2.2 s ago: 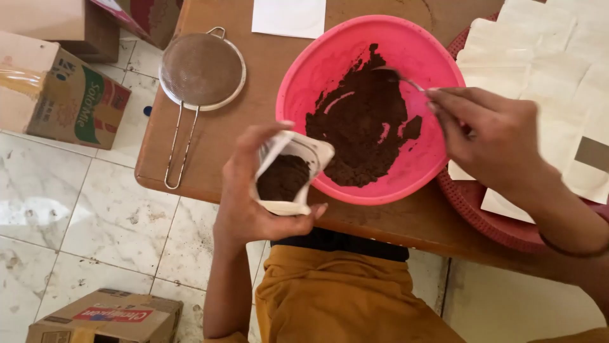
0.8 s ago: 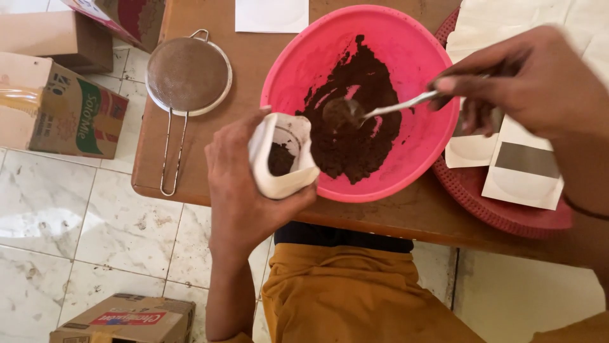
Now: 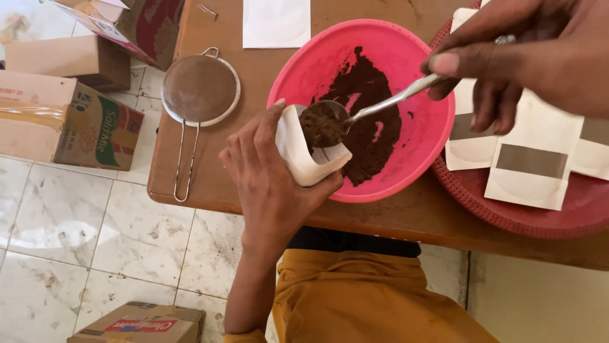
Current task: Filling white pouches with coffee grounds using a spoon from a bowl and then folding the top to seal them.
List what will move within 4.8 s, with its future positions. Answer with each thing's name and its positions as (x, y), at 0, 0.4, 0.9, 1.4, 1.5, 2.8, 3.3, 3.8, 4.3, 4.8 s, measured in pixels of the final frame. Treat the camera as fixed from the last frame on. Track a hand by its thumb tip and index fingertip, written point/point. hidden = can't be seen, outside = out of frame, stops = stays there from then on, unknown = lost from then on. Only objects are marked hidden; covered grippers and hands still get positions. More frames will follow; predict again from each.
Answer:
white paper pouch with window: (310, 146) (297, 145) (291, 147) (249, 165) (244, 173) (279, 230) (295, 188) (307, 169) (321, 162) (371, 129)
metal spoon: (385, 104) (340, 148) (335, 152) (385, 132) (378, 138) (381, 41) stops
left hand: (342, 166)/(278, 109) (338, 160)/(254, 114) (334, 161)/(244, 117) (305, 178)/(211, 135) (294, 190)/(203, 138) (310, 245)/(247, 139) (332, 235)/(290, 140) (352, 207)/(298, 113) (367, 216)/(314, 111) (415, 180)/(358, 71)
right hand: (435, 63)/(427, 60) (437, 186)/(385, 161) (433, 211)/(405, 182) (416, 148)/(407, 137) (399, 160)/(396, 147) (315, 287)/(317, 162) (318, 255)/(362, 142) (328, 240)/(366, 140) (332, 231)/(350, 159) (369, 224)/(381, 106)

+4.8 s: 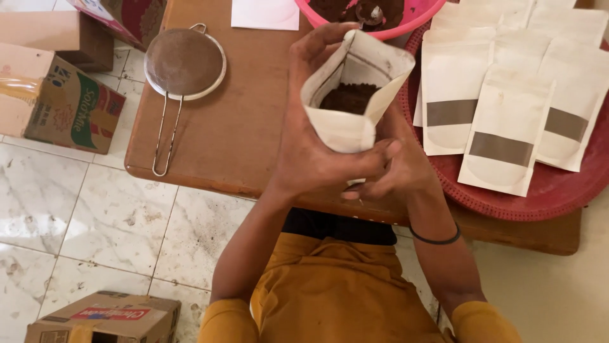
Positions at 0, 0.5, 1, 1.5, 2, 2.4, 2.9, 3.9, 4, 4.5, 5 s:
white paper pouch with window: (354, 95) (340, 103) (360, 112) (346, 112) (384, 97) (394, 85) (385, 98) (350, 112) (358, 99) (358, 109) (351, 95)
left hand: (392, 138)/(343, 28) (374, 156)/(323, 38) (389, 163)/(338, 49) (384, 155)/(329, 54) (396, 127)/(388, 110) (403, 109)/(394, 106) (394, 121)/(377, 73) (339, 127)/(335, 132) (356, 152)/(342, 130) (357, 169)/(342, 153) (337, 136)/(338, 155)
right hand: (349, 195)/(365, 81) (340, 198)/(366, 83) (340, 208)/(370, 89) (341, 222)/(369, 103) (338, 185)/(368, 105) (335, 164)/(385, 95) (345, 186)/(368, 109) (344, 184)/(347, 154) (348, 174)/(352, 150) (349, 176)/(360, 139) (364, 149)/(365, 135)

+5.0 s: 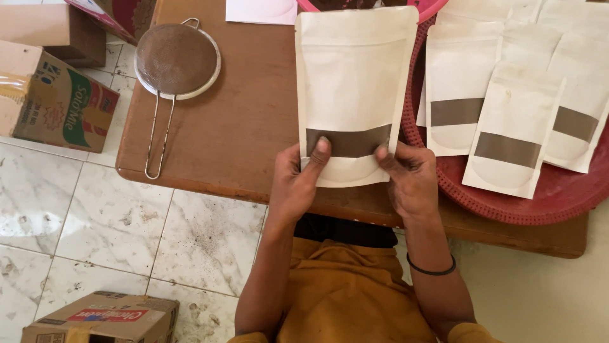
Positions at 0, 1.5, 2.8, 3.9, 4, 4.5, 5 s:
white paper pouch with window: (352, 98) (359, 142) (365, 167) (361, 190) (362, 190) stops
left hand: (337, 142)/(337, 162) (368, 168)/(354, 176) (375, 157)/(354, 175) (366, 171)/(353, 171) (366, 172)/(353, 172) (365, 163)/(353, 164) (352, 162)/(341, 158)
right hand: (365, 154)/(366, 139) (368, 177)/(378, 151) (374, 163)/(378, 150) (371, 170)/(376, 162) (370, 169)/(375, 162) (377, 164)/(385, 155) (386, 160)/(398, 148)

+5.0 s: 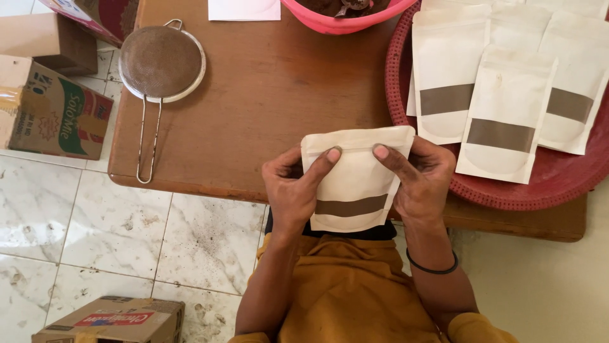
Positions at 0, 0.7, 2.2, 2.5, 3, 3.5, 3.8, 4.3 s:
white paper pouch with window: (354, 179) (356, 172) (346, 126) (348, 117) (358, 96) (359, 80) (363, 70) (295, 81)
left hand: (339, 156)/(328, 152) (314, 150)/(320, 155) (338, 138)/(336, 153) (364, 158)/(345, 152) (361, 154)/(345, 146) (350, 162)/(329, 129) (330, 143)/(307, 105) (339, 157)/(321, 125)
right hand: (376, 152)/(387, 139) (400, 143)/(403, 136) (346, 152)/(366, 131) (386, 132)/(382, 136) (391, 133)/(386, 139) (380, 143)/(379, 142) (368, 150)/(372, 144) (346, 176)/(345, 151)

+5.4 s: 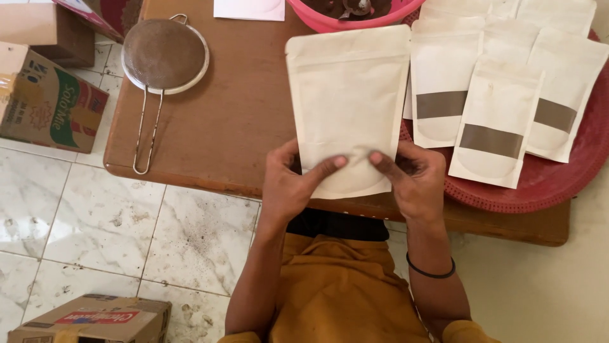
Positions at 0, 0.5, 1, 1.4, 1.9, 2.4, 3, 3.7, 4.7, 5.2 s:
white paper pouch with window: (349, 111) (357, 133) (353, 151) (357, 168) (355, 187) (350, 189) (351, 181) (346, 181) (407, 138) outside
left hand: (352, 158)/(335, 161) (368, 180)/(343, 153) (367, 166)/(343, 166) (359, 162)/(340, 171) (362, 159)/(343, 171) (356, 161)/(343, 167) (333, 156)/(321, 152) (294, 138)/(306, 149) (353, 110)/(374, 105) (548, 138)/(541, 120)
right hand: (370, 156)/(376, 151) (361, 156)/(369, 152) (362, 155)/(370, 158) (364, 153)/(372, 162) (359, 160)/(369, 164) (354, 161)/(362, 158) (374, 157)/(387, 147) (406, 161)/(396, 163) (419, 199)/(420, 175) (585, 191)/outside

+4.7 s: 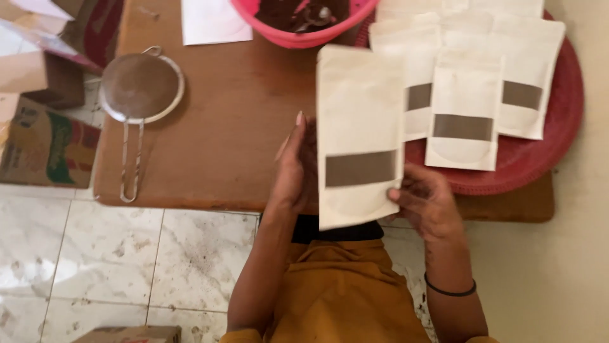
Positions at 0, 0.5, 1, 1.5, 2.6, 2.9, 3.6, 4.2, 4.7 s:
white paper pouch with window: (360, 136) (557, 95) (533, 96) (534, 85) (442, 105) stops
white paper pouch: (212, 20) (212, 20) (212, 20) (212, 20) (190, 23) (186, 34) (273, 157) (266, 157) (240, 133)
left hand: (305, 119)/(328, 110) (494, 113)/(486, 97) (480, 100)/(487, 84) (468, 111)/(475, 92) (209, 58)/(194, 41) (221, 77)/(201, 59) (247, 128)/(200, 104) (251, 124)/(199, 100) (293, 174)/(169, 84)
right hand: (387, 192)/(386, 168) (539, 157)/(575, 140) (516, 144)/(526, 138) (508, 134)/(521, 127) (219, 98)/(214, 57) (244, 112)/(232, 80) (273, 126)/(290, 91) (286, 114)/(310, 82) (283, 176)/(279, 138)

